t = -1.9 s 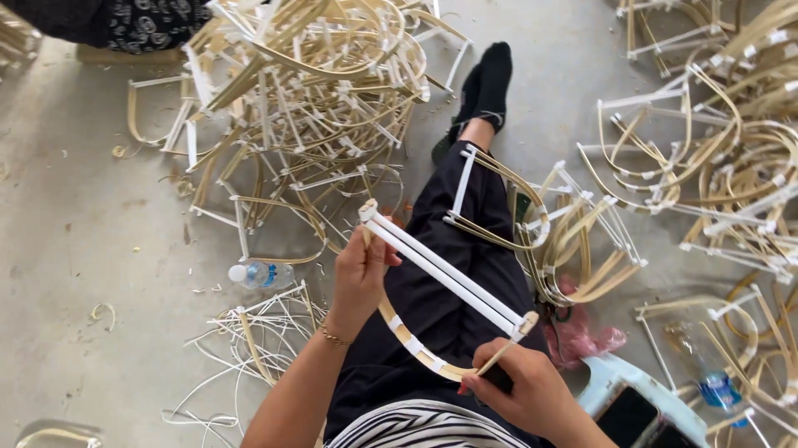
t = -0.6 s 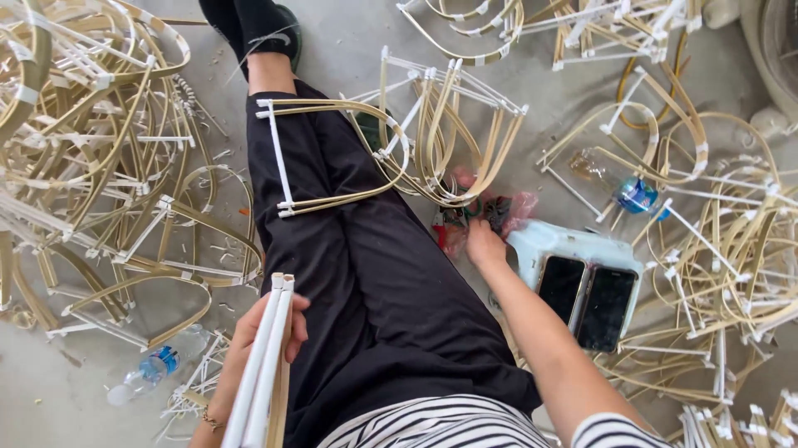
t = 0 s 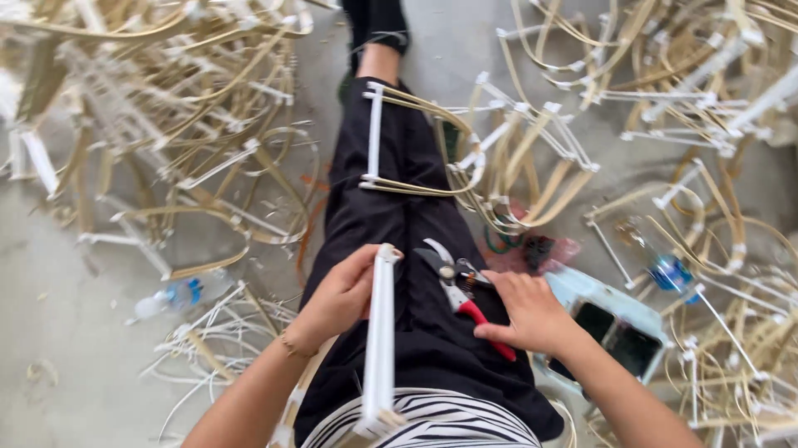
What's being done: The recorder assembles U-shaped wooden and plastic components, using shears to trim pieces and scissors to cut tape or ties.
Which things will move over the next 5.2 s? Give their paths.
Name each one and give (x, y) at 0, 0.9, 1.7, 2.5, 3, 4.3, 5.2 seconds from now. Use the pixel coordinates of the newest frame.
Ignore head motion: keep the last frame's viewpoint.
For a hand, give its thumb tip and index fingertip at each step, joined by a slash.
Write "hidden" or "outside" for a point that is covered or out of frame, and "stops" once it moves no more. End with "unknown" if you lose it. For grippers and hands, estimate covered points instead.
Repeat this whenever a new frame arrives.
U-shaped wooden frame with white crossbar: (368, 355) (391, 373) (393, 379) (383, 368) (242, 238) hidden hidden
U-shaped wooden frame with white crossbar: (418, 143) (418, 143) (418, 143) (418, 143) (418, 143) (426, 163) (417, 248)
red-handled pruning shears: (461, 292) (487, 285) (447, 318) (458, 282) (537, 281) hidden hidden
left hand: (381, 269)/(397, 255) (383, 281)/(397, 269) (385, 292)/(396, 293) (387, 279)/(400, 276) (199, 236)/(204, 230) (387, 262)/(377, 229) (363, 255)/(369, 247)
right hand: (484, 326)/(487, 270) (467, 344)/(467, 324) (465, 365)/(439, 292) (462, 313)/(458, 289) (523, 294)/(532, 268) (432, 203)/(432, 196) (490, 322)/(475, 320)

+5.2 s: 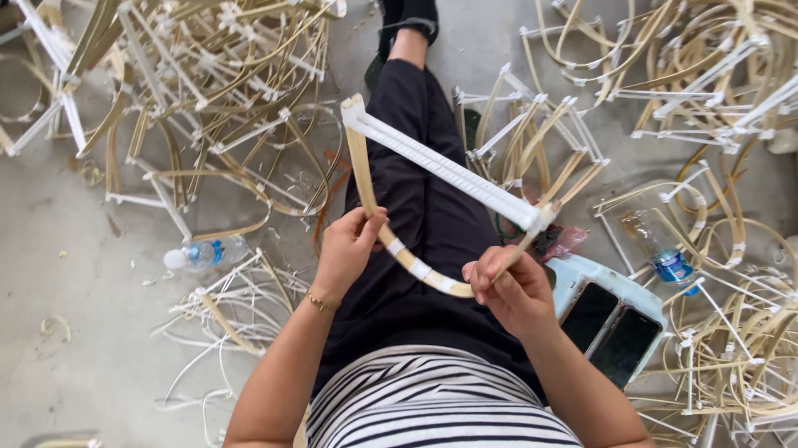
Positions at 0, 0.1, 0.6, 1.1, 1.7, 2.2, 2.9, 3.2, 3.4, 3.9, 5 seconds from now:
U-shaped wooden frame with white crossbar: (436, 205) (412, 214) (411, 215) (404, 248) (389, 246) (383, 301) (395, 307) (405, 305) (430, 291) (296, 274) (387, 370)
red-handled pruning shears: hidden hidden hidden hidden hidden (523, 242) (523, 242) (523, 242) (523, 242) (492, 255) (476, 298)
left hand: (380, 216)/(385, 210) (375, 212)/(385, 212) (378, 226)/(385, 216) (355, 200)/(367, 206) (334, 161)/(337, 137) (442, 297)/(460, 266) (460, 352)/(463, 332) (453, 353)/(461, 329) (450, 326)/(483, 304) (269, 191)/(277, 175) (410, 269)/(424, 264)
right hand: (508, 272)/(494, 271) (497, 290)/(480, 288) (485, 291)/(469, 287) (465, 319)/(452, 316) (443, 330)/(427, 323) (467, 295)/(474, 312) (478, 349)/(494, 370) (467, 352)/(484, 374) (489, 288)/(479, 302) (504, 272)/(519, 256) (488, 350)/(467, 276)

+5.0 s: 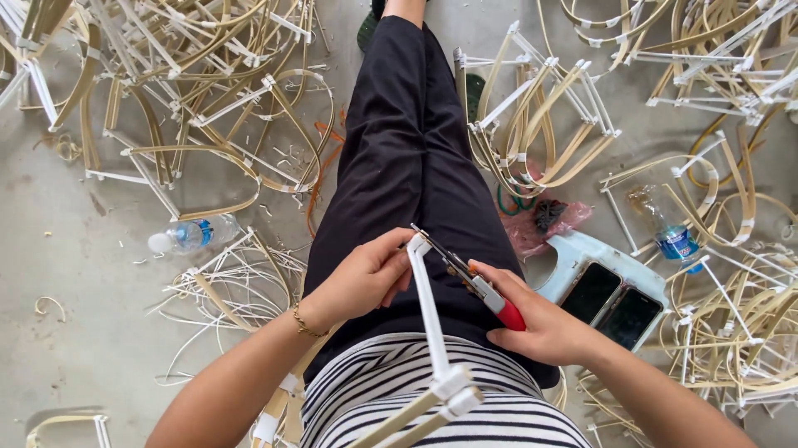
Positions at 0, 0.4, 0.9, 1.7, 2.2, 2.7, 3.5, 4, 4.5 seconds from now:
U-shaped wooden frame with white crossbar: (387, 361) (372, 357) (357, 302) (349, 302) (345, 338) (350, 339) (364, 347) (334, 331) (371, 219)
red-handled pruning shears: (480, 286) (471, 283) (478, 231) (494, 221) (465, 276) (463, 279) (454, 273) (455, 256) (414, 263)
left hand: (411, 256)/(426, 250) (415, 254)/(427, 257) (351, 202)/(364, 178) (399, 231)/(413, 218) (393, 231)/(399, 243) (395, 237)/(415, 219) (390, 246)/(403, 240) (379, 226)/(396, 211) (302, 155)/(303, 124)
right hand: (491, 338)/(471, 262) (475, 323)/(463, 264) (474, 283)/(469, 249) (485, 281)/(472, 226) (465, 307)/(459, 259) (463, 315)/(454, 253) (479, 313)/(467, 245) (468, 295)/(459, 238) (455, 318)/(429, 265)

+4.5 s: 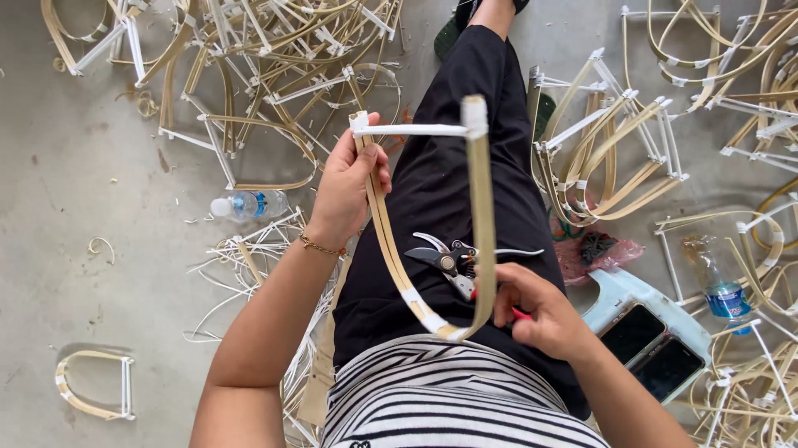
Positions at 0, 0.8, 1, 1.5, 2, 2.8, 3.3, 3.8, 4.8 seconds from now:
U-shaped wooden frame with white crossbar: (630, 168) (630, 168) (644, 154) (672, 153) (485, 138) (453, 224) (572, 234) (566, 248) (492, 323)
left hand: (373, 145)/(378, 116) (351, 74)/(338, 54) (429, 219)/(426, 178) (427, 214)/(420, 178) (359, 153)/(383, 188) (401, 196)/(418, 186) (464, 274)/(463, 236) (429, 248)/(429, 218) (496, 223)/(532, 207)
right hand: (498, 328)/(477, 272) (560, 234)/(561, 214) (570, 201)/(577, 191) (612, 196)/(623, 183) (538, 277)/(578, 214) (513, 320)/(528, 287) (572, 243)/(563, 215) (586, 253)/(577, 241) (487, 235)/(475, 234)

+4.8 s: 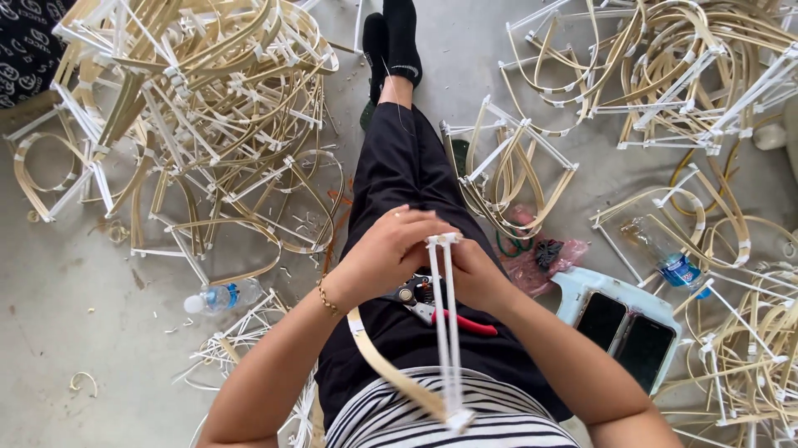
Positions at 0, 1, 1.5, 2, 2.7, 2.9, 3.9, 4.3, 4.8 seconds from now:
U-shaped wooden frame with white crossbar: (411, 336) (351, 326) (361, 311) (364, 295) (369, 383) (387, 382) (403, 388) (384, 343) (197, 39)
red-handled pruning shears: (430, 307) (430, 307) (430, 307) (427, 287) (491, 306) (486, 312) (497, 341) (483, 302) (523, 259)
left hand: (426, 247)/(450, 225) (424, 335)/(412, 329) (425, 310)/(421, 296) (333, 223)/(347, 187) (406, 280)/(425, 275) (415, 280)/(431, 282) (447, 319)/(462, 318) (446, 294)/(457, 294) (171, 93)/(172, 99)
right hand: (430, 259)/(420, 260) (440, 324)/(460, 337) (442, 299)/(445, 315) (454, 309)/(443, 255) (508, 368)/(482, 313) (499, 365)/(475, 289) (514, 393)/(496, 335) (493, 340)/(489, 323) (525, 280)/(543, 258)

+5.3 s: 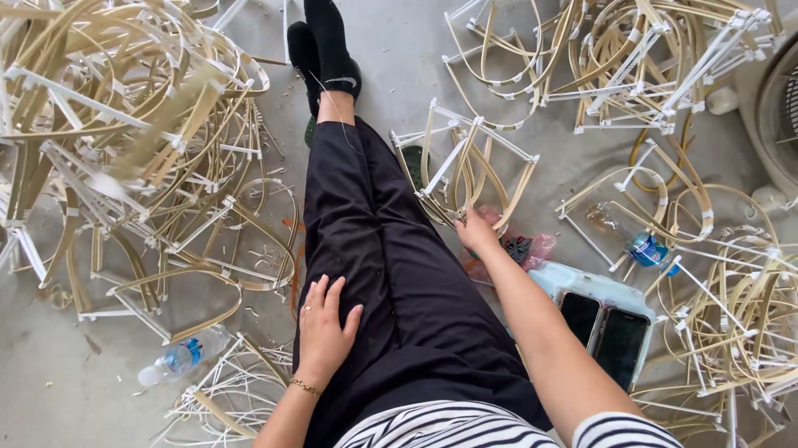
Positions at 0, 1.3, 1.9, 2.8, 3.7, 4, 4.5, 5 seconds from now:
U-shaped wooden frame with white crossbar: (493, 174) (245, 437) outside (332, 351) (242, 360) (268, 398) outside outside
green-handled scissors: (464, 242) (464, 242) (464, 242) (464, 242) (471, 243) (464, 253) (423, 407) (390, 429)
left hand: (358, 308)/(339, 280) (243, 319)/(273, 297) (292, 318)/(291, 287) (333, 303)/(341, 284) (326, 320)/(338, 318) (328, 304)/(341, 305) (318, 309)/(338, 309) (317, 322)/(341, 324)
right hand: (458, 222)/(470, 205) (424, 300)/(404, 271) (444, 364)/(443, 315) (397, 386)/(400, 367) (484, 238)/(487, 235) (466, 258)/(481, 249) (443, 402)/(437, 398) (424, 395)/(423, 420)

